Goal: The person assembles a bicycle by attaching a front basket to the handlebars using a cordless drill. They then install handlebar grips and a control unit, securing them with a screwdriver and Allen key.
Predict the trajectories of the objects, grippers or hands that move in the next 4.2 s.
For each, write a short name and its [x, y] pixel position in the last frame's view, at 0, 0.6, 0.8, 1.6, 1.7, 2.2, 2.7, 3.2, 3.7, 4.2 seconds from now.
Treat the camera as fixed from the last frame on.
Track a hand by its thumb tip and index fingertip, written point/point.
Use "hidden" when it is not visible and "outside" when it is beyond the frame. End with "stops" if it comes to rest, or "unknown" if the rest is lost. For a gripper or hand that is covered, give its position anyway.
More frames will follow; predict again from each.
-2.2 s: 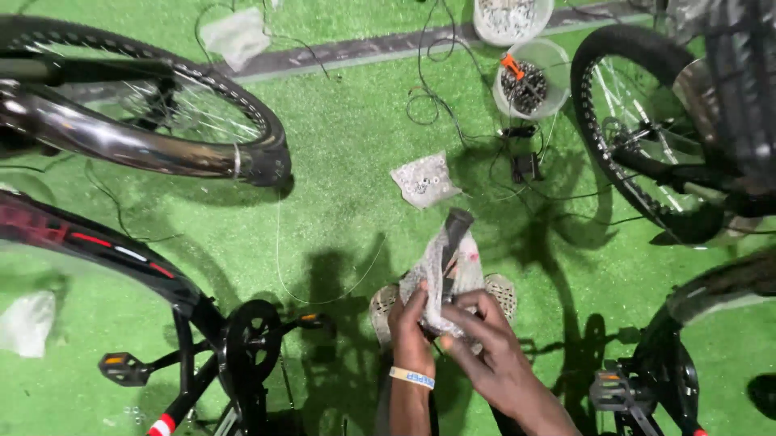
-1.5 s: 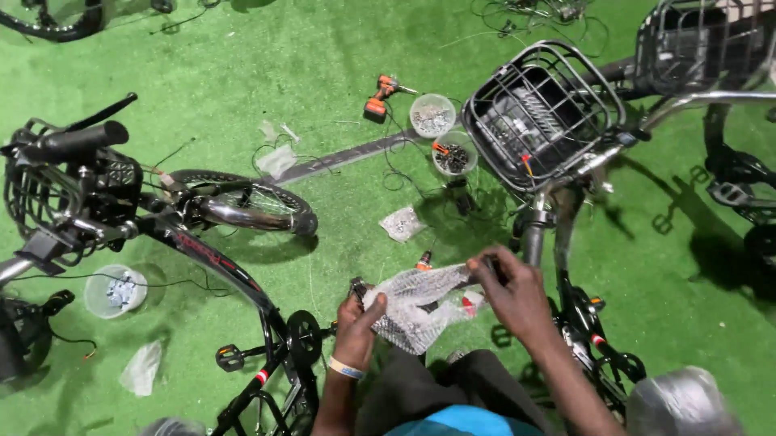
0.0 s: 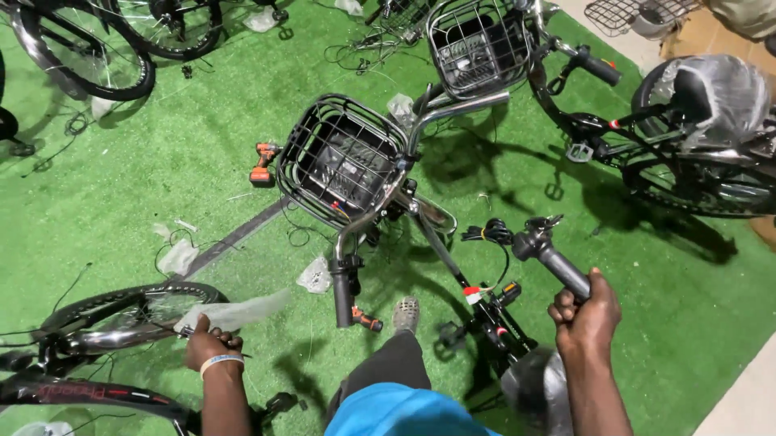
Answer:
black throttle grip with control unit and cable: [552, 258] [549, 119] [579, 80] [551, 78] [550, 74] [544, 73] [541, 84] [562, 59] [617, 30] outside
clear bubble wrap bag: [236, 312] hidden hidden [279, 367] stops
folding Allen key set: [194, 333] [384, 129] [458, 88] [472, 82] [473, 74] [476, 73] [479, 67] [475, 57] [461, 65] [602, 24]
black bicycle with front basket: [410, 208] [410, 208] [405, 207] [405, 206] [403, 198] [405, 200] [403, 198] [426, 187] [427, 190] [436, 190]
left hand: [207, 314]/[206, 328] [400, 124]/[398, 123] [472, 90]/[468, 90] [486, 76]/[478, 82] [489, 73]/[481, 80] [491, 71]/[484, 78] [499, 67]/[487, 76] [498, 58]/[487, 71] [475, 65]/[471, 82] [583, 4]/[592, 16]
right hand: [592, 271]/[587, 278] [604, 97]/[598, 108] [633, 51]/[629, 66] [578, 59]/[577, 68] [577, 61]/[576, 70] [575, 62]/[560, 56] [568, 68]/[556, 84] [584, 63]/[565, 59] [638, 13]/[618, 23] outside

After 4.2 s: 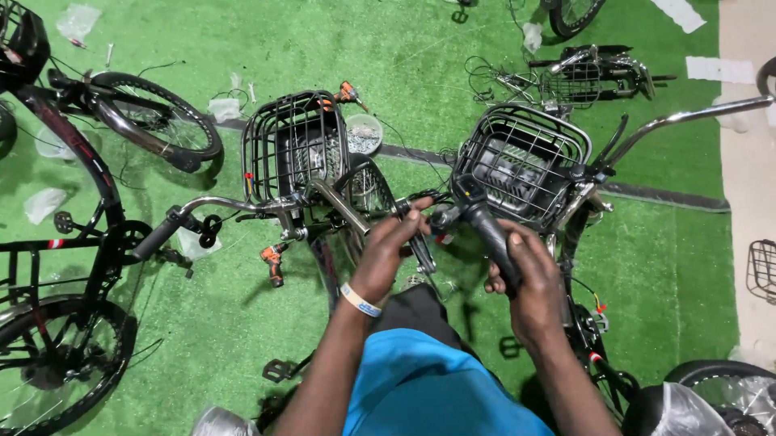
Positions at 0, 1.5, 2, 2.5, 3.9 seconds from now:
black throttle grip with control unit and cable: [485, 228] [445, 250] [419, 259] [377, 256] [409, 211]
folding Allen key set: [418, 246] [547, 248] [496, 246] [458, 249] [476, 216]
left hand: [412, 212]/[426, 231] [460, 253]/[476, 242] [463, 282]/[466, 269] [424, 281]/[419, 259] [451, 229]/[446, 227]
right hand: [514, 238]/[499, 222] [551, 185]/[519, 193] [536, 180]/[507, 187] [510, 201]/[484, 210] [453, 230]/[455, 230]

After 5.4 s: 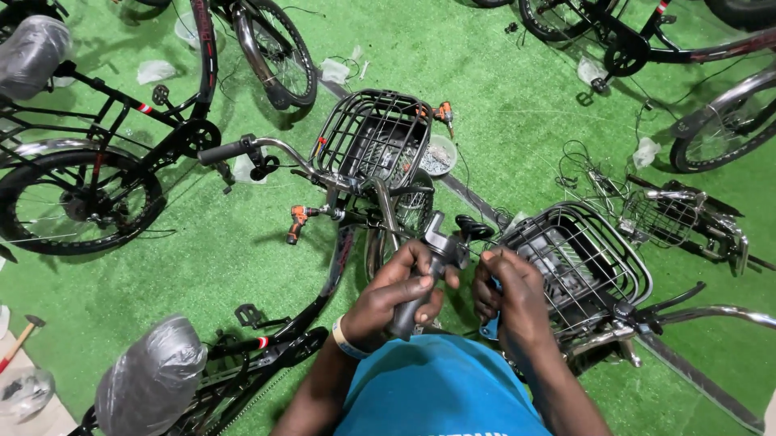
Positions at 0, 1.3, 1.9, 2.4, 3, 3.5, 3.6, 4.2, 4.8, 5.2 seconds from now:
black throttle grip with control unit and cable: [424, 272] [441, 254] [448, 256] [442, 287] [371, 315] [382, 290] [385, 285] [404, 279] [391, 219] [381, 202]
folding Allen key set: [492, 303] [516, 308] [524, 290] [515, 307] [474, 301] [449, 277] [446, 273] [446, 240] [449, 234] [437, 210]
left hand: [431, 280]/[427, 270] [445, 273]/[433, 248] [457, 272]/[445, 245] [448, 282]/[441, 292] [359, 290]/[367, 299] [379, 260]/[375, 264] [384, 257]/[378, 261] [397, 266]/[397, 255] [377, 208]/[378, 208] [393, 195]/[376, 204]
right hand: [489, 257]/[487, 279] [493, 295]/[473, 275] [500, 287]/[501, 270] [494, 309]/[491, 302] [458, 310]/[466, 291] [429, 285]/[442, 270] [427, 279]/[439, 264] [431, 243]/[438, 231] [437, 219]/[432, 220] [431, 202]/[429, 213]

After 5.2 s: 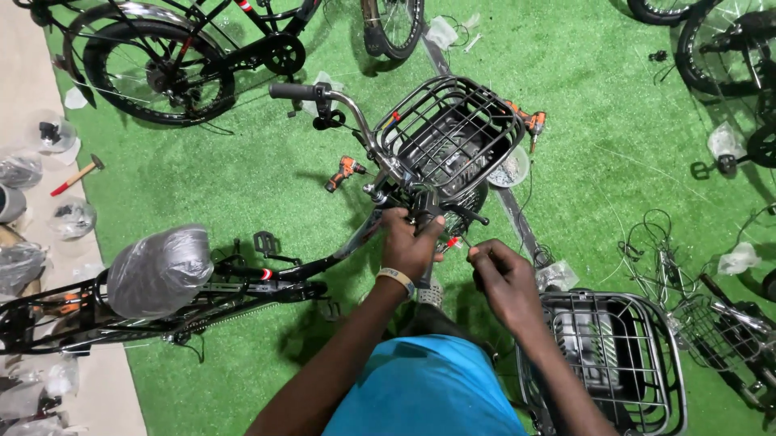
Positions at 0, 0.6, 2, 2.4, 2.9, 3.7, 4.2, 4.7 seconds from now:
folding Allen key set: [479, 264] [490, 244] [480, 219] [502, 239] [489, 241] [498, 233] [494, 231] [495, 239]
right hand: [476, 252]/[468, 263] [472, 242]/[472, 252] [482, 222]/[481, 222] [476, 220]/[471, 227] [474, 232]/[472, 224] [485, 234]/[477, 228] [486, 240]/[483, 234] [485, 216]/[491, 244]

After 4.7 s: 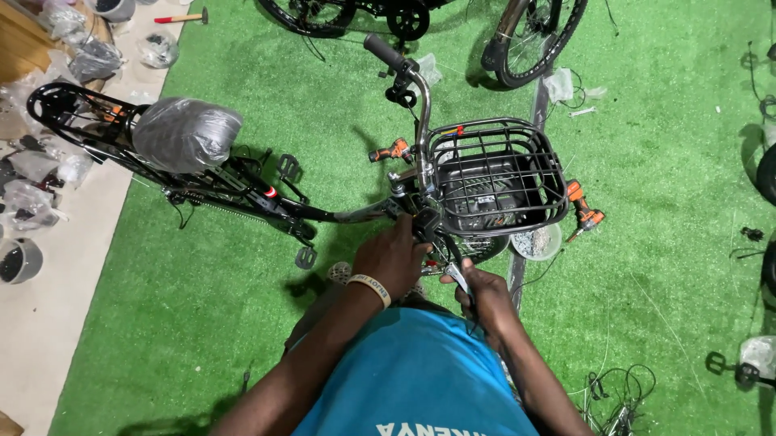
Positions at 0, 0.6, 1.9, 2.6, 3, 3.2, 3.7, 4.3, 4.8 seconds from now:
black throttle grip with control unit and cable: [422, 230] [420, 231] [410, 227] [421, 226] [422, 226] [423, 226] [425, 230] [395, 229] [393, 233]
folding Allen key set: [461, 285] [469, 285] [459, 272] [460, 273] [458, 271] [460, 270] [467, 283] [457, 276] [459, 264]
black bicycle with front basket: [395, 207] [392, 207] [377, 168] [389, 198] [396, 203] [396, 203] [396, 199] [335, 181] [361, 160]
left hand: [426, 245]/[409, 225] [424, 247]/[409, 228] [417, 232]/[406, 216] [423, 243]/[413, 235] [423, 239]/[407, 238] [425, 239]/[410, 238] [428, 240]/[413, 231] [391, 255]/[391, 226] [386, 236]/[392, 214]
right hand: [467, 260]/[455, 287] [465, 266]/[455, 277] [450, 269]/[459, 270] [451, 269]/[458, 259] [457, 262]/[452, 279] [457, 262]/[452, 276] [464, 254]/[461, 281] [459, 259]/[443, 274] [460, 242]/[452, 264]

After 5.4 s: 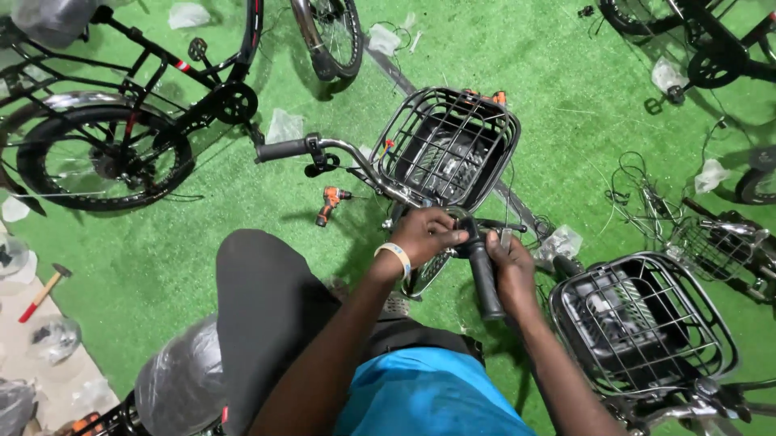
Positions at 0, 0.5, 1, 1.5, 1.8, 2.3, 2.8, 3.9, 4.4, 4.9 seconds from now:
black throttle grip with control unit and cable: [481, 272] [482, 273] [496, 270] [505, 277] [507, 278] [490, 234] [476, 259] stops
folding Allen key set: [504, 242] [504, 233] [505, 235] [515, 239] [515, 243] [477, 209] [362, 165] [307, 130] [309, 166] [333, 136]
black bicycle with front basket: [406, 216] [414, 195] [380, 195] [362, 181] [362, 186] [348, 178] [369, 183] [334, 136] [357, 177] [357, 164]
left hand: [462, 234]/[453, 224] [444, 185]/[439, 192] [309, 140]/[306, 118] [298, 155]/[301, 142] [299, 158]/[301, 147] [295, 156]/[304, 143] [293, 156]/[299, 144] [286, 159]/[292, 162] [303, 141]/[305, 147] [291, 127]/[296, 145]
right hand: [490, 232]/[489, 248] [485, 231]/[501, 234] [501, 214]/[506, 243] [509, 212]/[519, 248] [511, 213]/[525, 252] [468, 200]/[469, 201] [348, 142]/[354, 160] [294, 122]/[305, 122] [304, 151]/[309, 159] [307, 129]/[328, 136]

